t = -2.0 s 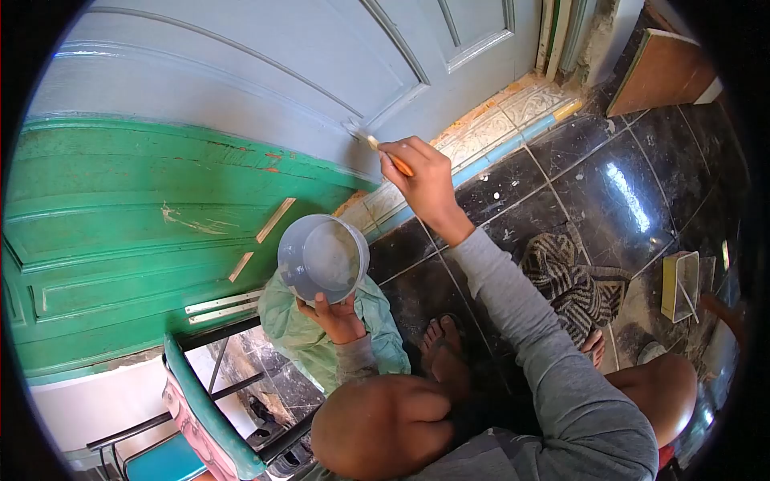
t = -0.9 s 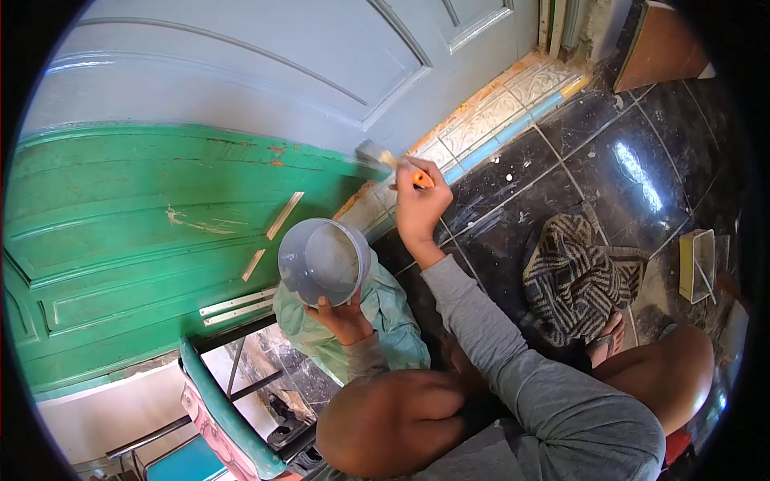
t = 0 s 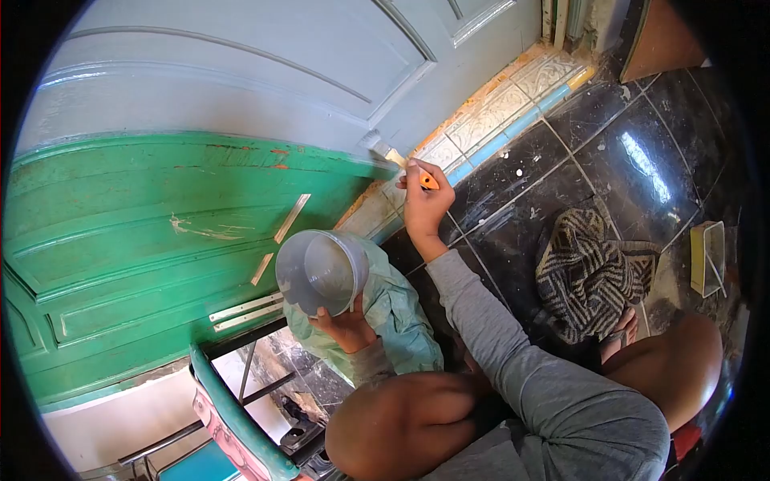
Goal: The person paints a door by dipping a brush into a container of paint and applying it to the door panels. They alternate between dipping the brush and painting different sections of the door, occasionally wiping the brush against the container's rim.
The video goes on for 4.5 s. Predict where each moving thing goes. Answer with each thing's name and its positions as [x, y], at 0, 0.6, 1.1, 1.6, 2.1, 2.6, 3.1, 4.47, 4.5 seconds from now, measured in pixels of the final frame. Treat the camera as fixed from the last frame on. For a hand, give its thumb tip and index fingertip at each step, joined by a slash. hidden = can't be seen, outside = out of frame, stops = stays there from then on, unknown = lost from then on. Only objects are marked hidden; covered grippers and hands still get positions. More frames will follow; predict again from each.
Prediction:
paintbrush with orange handle: [402, 162] [416, 166] [376, 155] [265, 137] [279, 131] [286, 137] [240, 138] [373, 243] [375, 247]
round plastic container of gray paint: [321, 273] [315, 281] [309, 281] [309, 281] [307, 284] [310, 283] [307, 281] [362, 241] [361, 242]
left hand: [317, 309]/[309, 291] [312, 320]/[305, 301] [306, 320]/[302, 301] [305, 321]/[301, 303] [304, 323]/[300, 305] [305, 321]/[302, 304] [302, 321]/[297, 304] [367, 285]/[306, 276] [367, 285]/[305, 277]
right hand: [409, 161]/[408, 160] [425, 169]/[423, 167] [389, 159]/[388, 154] [288, 141]/[287, 132] [304, 136]/[303, 128] [302, 139]/[301, 133] [256, 141]/[256, 130] [391, 252]/[379, 244] [392, 254]/[380, 246]

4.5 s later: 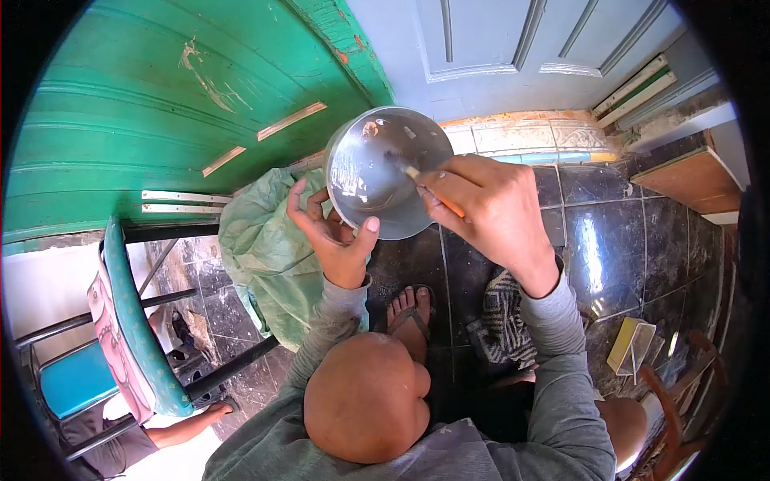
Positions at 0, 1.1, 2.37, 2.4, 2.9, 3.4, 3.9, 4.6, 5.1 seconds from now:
paintbrush with orange handle: [423, 183] [477, 165] outside outside [396, 8] outside hidden hidden hidden
round plastic container of gray paint: [387, 173] [351, 160] [293, 161] [294, 160] [283, 166] [279, 165] [254, 160] [246, 158] [257, 149]
left hand: [375, 218]/[299, 181] [338, 204]/[281, 186] [282, 208]/[249, 200] [281, 209]/[249, 201] [270, 216]/[241, 206] [263, 215]/[237, 208] [245, 214]/[219, 206] [236, 212]/[215, 205] [246, 201]/[225, 196]
right hand: [435, 198]/[432, 184] [500, 160]/[497, 154] outside [413, 16]/outside [410, 14]/[421, 1] outside unknown

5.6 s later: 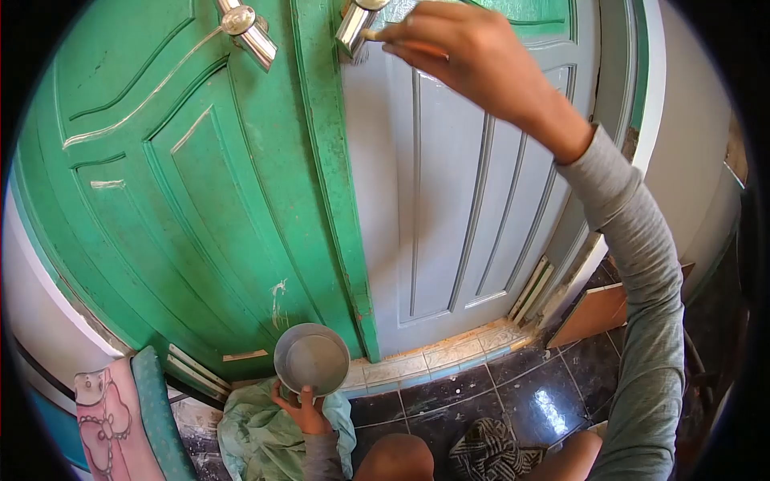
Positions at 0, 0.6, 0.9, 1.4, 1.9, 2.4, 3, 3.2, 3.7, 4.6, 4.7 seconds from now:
paintbrush with orange handle: [391, 42] [386, 50] [390, 204] [440, 47] [398, 274] [394, 170] [398, 282] [403, 345] [408, 345] [491, 351] [503, 347]
round plastic container of gray paint: [312, 360] [315, 362] [311, 363] [316, 360] [313, 365] [318, 362] [315, 376] [314, 382] [325, 380] [379, 373] [394, 370]
left hand: [303, 386]/[278, 381] [306, 389]/[280, 383] [306, 389]/[278, 384] [309, 386]/[283, 381] [308, 390]/[281, 384] [308, 388]/[283, 381] [310, 400]/[284, 393] [308, 405]/[281, 397] [321, 402]/[295, 392] [367, 395]/[343, 377] [384, 390]/[355, 371]
right hand: [409, 56]/[391, 41] [399, 68]/[383, 51] [418, 239]/[400, 232] [437, 42]/[434, 31] [423, 291]/[406, 286] [415, 213]/[408, 204] [417, 310]/[403, 301] [417, 357]/[405, 349] [419, 360]/[410, 353] [501, 349]/[496, 352] [514, 348]/[507, 346]

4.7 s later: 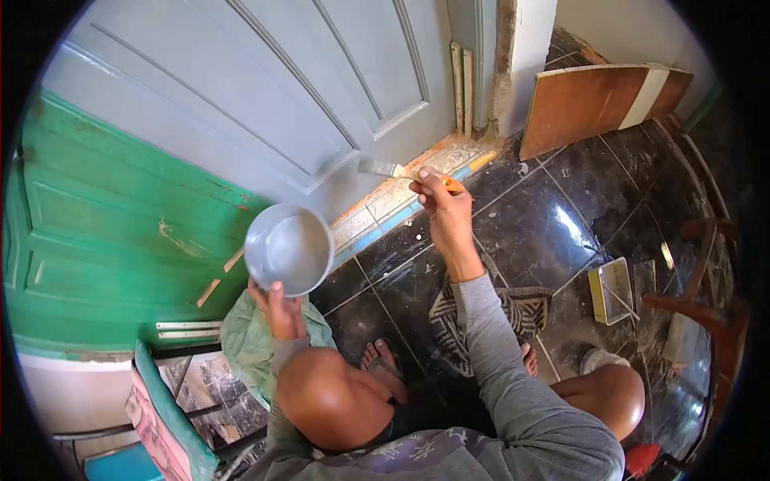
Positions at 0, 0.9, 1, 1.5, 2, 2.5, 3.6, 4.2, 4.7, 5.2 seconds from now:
paintbrush with orange handle: [411, 176] [354, 245] [361, 237] [370, 223] [374, 226] [401, 191] [389, 120] [393, 143] stops
round plastic container of gray paint: [289, 250] [349, 224] [344, 225] [347, 229] [344, 224] [319, 201] [180, 218] [190, 218] [186, 220] [193, 214]
left hand: [274, 281]/[254, 268] [342, 258]/[289, 235] [338, 258]/[283, 235] [342, 260]/[283, 235] [345, 257]/[282, 236] [312, 238]/[266, 231] [158, 274]/[161, 251] [167, 269]/[166, 247] [168, 268]/[164, 248] [175, 261]/[172, 244]
right hand: [425, 173]/[422, 172] [361, 251]/[355, 241] [371, 242]/[364, 230] [376, 226]/[373, 218] [376, 220]/[381, 213] [415, 183]/[412, 184] [396, 110]/[395, 113] [402, 140]/[403, 146] [401, 134]/[400, 137] [402, 137]/[399, 139]

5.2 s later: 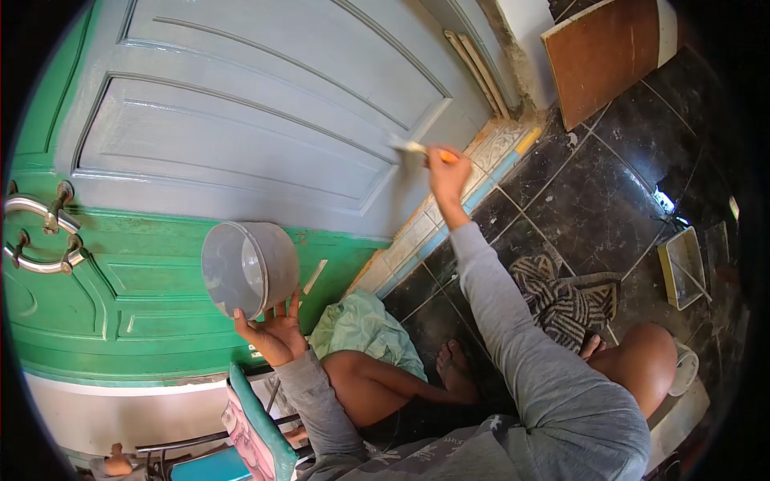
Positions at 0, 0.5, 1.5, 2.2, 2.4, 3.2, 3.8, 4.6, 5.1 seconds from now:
paintbrush with orange handle: [423, 149] [408, 161] [326, 124] [311, 117] [225, 76] [247, 242] [301, 241] [319, 177] [299, 214]
round plastic container of gray paint: [249, 269] [248, 271] [248, 270] [247, 272] [249, 271] [282, 244] [292, 250] [280, 237] [276, 240]
left hand: [238, 312]/[240, 293] [237, 314]/[238, 295] [236, 315]/[241, 296] [236, 313]/[249, 293] [239, 313]/[252, 291] [289, 289]/[259, 275] [310, 287]/[263, 271] [291, 280]/[264, 273] [282, 282]/[264, 277]
right hand: [428, 146]/[427, 148] [415, 160]/[414, 158] [339, 126]/[339, 122] [320, 110]/[321, 111] [224, 67]/[233, 64] [251, 240]/[240, 234] [319, 249]/[311, 242] [312, 168]/[325, 158] [310, 213]/[297, 203]

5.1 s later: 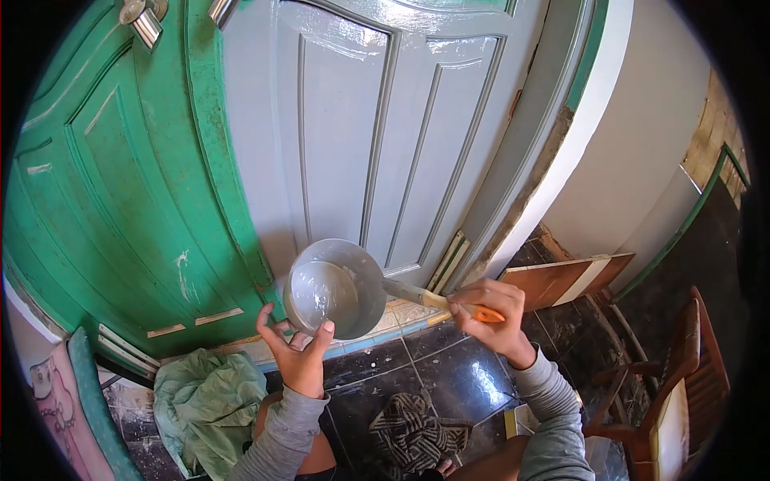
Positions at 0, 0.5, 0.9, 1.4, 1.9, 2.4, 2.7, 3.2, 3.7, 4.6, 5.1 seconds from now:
paintbrush with orange handle: [443, 303] [455, 68] [388, 131] [371, 110] [363, 202] [360, 260] [364, 220] [351, 297] [357, 251] [403, 62] [416, 34]
round plastic container of gray paint: [336, 290] [317, 288] [305, 287] [301, 289] [280, 289] [237, 293] [228, 295] [216, 300] [233, 294] [257, 285] [269, 284]
left hand: [325, 326]/[272, 303] [305, 327]/[258, 309] [284, 324]/[249, 303] [283, 326]/[246, 304] [259, 328]/[227, 307] [216, 331]/[199, 313] [198, 338]/[200, 319] [183, 341]/[185, 324] [204, 334]/[205, 314] [241, 322]/[215, 309] [252, 322]/[226, 310]
right hand: [455, 308]/[455, 300] [461, 72]/[469, 66] [397, 147]/[402, 143] [392, 114]/[399, 108] [380, 217]/[377, 217] [367, 282]/[369, 282] [376, 234]/[376, 232] [351, 317]/[352, 312] [363, 259]/[366, 255] [410, 95]/[410, 83] [415, 81]/[416, 72]

